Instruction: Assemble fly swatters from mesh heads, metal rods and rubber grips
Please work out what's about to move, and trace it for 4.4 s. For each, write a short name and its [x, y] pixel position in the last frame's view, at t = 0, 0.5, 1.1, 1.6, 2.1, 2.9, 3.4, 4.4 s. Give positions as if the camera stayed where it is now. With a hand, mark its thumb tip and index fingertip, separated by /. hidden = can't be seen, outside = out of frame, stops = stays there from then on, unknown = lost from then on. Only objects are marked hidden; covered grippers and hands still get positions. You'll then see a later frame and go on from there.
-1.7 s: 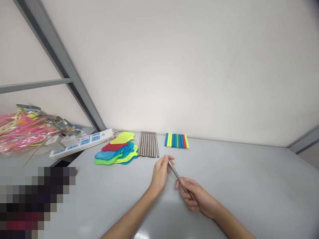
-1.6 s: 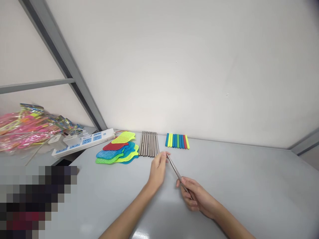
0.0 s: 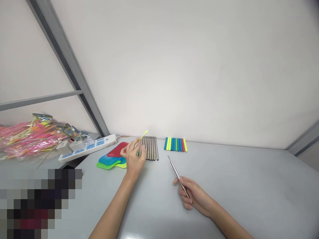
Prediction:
metal rod: [179, 178] [194, 167] [199, 166] [204, 164] [201, 165] stops
neon yellow mesh swatter head: [140, 140] [172, 152] [170, 158] [171, 161] [159, 174] [156, 185] stops
left hand: [143, 146]/[144, 141] [172, 165]/[178, 156] [177, 168]/[181, 166] [179, 171]/[184, 168] [175, 181]/[177, 178] [161, 164]/[160, 171] [152, 158]/[147, 145] [149, 159]/[149, 149]
right hand: [183, 178]/[176, 183] [196, 166]/[192, 157] [203, 165]/[195, 156] [202, 163]/[199, 157] [200, 162]/[196, 160] stops

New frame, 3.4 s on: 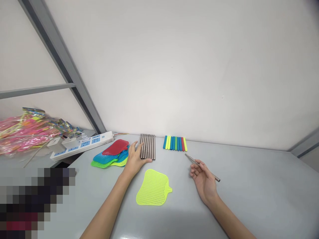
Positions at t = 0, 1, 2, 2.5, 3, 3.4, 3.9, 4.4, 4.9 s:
left hand: [150, 158]/[145, 144] [147, 159]/[147, 148] [146, 157]/[151, 149] [150, 158]/[151, 147] [151, 157]/[153, 150] [151, 158]/[153, 154] [146, 162]/[156, 155] [146, 164]/[157, 155] [164, 174]/[167, 164]

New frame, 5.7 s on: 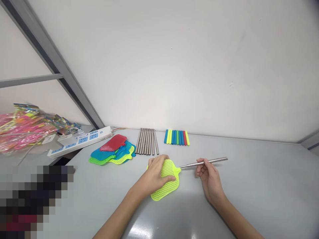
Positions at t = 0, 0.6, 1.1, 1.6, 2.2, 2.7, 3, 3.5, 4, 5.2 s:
metal rod: [204, 163] [205, 163] [205, 163] [205, 162] [205, 162] [205, 162] [206, 161] [206, 159] [224, 156] [216, 158]
neon yellow mesh swatter head: [163, 179] [165, 177] [164, 178] [166, 178] [167, 179] [168, 179] [168, 179] [171, 178] [186, 169] [182, 185]
left hand: [175, 178]/[171, 161] [175, 174]/[173, 159] [176, 173]/[175, 161] [177, 171]/[177, 161] [178, 170]/[179, 162] [179, 170]/[180, 162] [179, 170]/[180, 163] [173, 165]/[177, 159] [173, 166]/[176, 155] [177, 174]/[181, 164]

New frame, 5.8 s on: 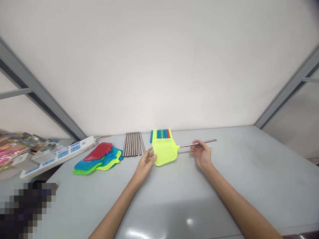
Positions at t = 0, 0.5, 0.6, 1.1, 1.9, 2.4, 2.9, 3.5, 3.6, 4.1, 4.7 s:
metal rod: [198, 143] [195, 145] [195, 145] [193, 146] [194, 153] [193, 154] [194, 155] [191, 155] stops
neon yellow mesh swatter head: [165, 151] [162, 157] [162, 157] [159, 153] [158, 155] [158, 159] [158, 159] [156, 156] [156, 156] [156, 157] [155, 159]
left hand: [155, 155]/[154, 146] [159, 157]/[162, 152] [160, 158]/[161, 151] [162, 160]/[149, 146] [151, 152]/[154, 149] [151, 154]/[156, 152] [153, 156]/[156, 153] [149, 152]/[154, 152] [150, 153]/[154, 153] [149, 152]/[154, 152] [143, 150]/[150, 148]
right hand: [200, 141]/[195, 143] [198, 142]/[192, 144] [197, 142]/[192, 144] [196, 143]/[189, 145] [191, 145]/[186, 151] [186, 149]/[188, 162] [185, 151]/[190, 163] [183, 149]/[181, 161] stops

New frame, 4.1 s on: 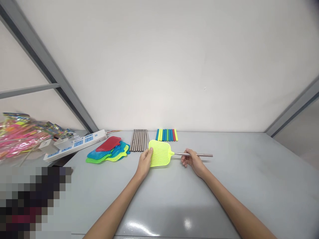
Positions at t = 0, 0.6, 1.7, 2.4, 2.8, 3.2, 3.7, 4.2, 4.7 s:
left hand: [154, 149]/[158, 149] [149, 146]/[155, 145] [149, 154]/[150, 147] [156, 154]/[154, 146] [157, 156]/[155, 146] [156, 156]/[155, 148] [156, 153]/[157, 151] [152, 148]/[153, 148] [152, 148]/[153, 152]
right hand: [187, 149]/[185, 158] [187, 150]/[186, 160] [187, 150]/[186, 158] [191, 147]/[190, 154] [192, 147]/[191, 154] [191, 147]/[190, 154] [192, 147]/[190, 153] [201, 144]/[200, 150] [207, 148]/[207, 148]

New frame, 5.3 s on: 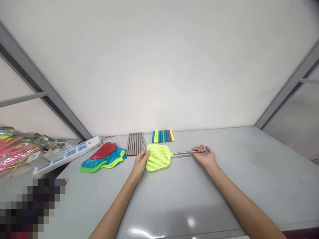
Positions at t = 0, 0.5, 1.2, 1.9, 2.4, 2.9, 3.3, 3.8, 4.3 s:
metal rod: [190, 153] [189, 154] [192, 156] [191, 155] [181, 150] [171, 149] [160, 157] stops
neon yellow mesh swatter head: [159, 157] [156, 156] [162, 167] [159, 167] [148, 153] [135, 151] [121, 159] stops
left hand: [151, 152]/[151, 157] [148, 150]/[156, 151] [159, 158]/[163, 158] [157, 159]/[161, 159] [138, 147]/[149, 145] [154, 158]/[152, 145] [144, 151]/[156, 153] [147, 154]/[155, 156] [148, 154]/[155, 156]
right hand: [205, 146]/[206, 149] [202, 147]/[206, 153] [207, 147]/[209, 153] [206, 144]/[204, 149] [195, 142]/[192, 147] [188, 145]/[183, 147] [179, 153]/[175, 160] [178, 155]/[179, 166] [179, 153]/[181, 166]

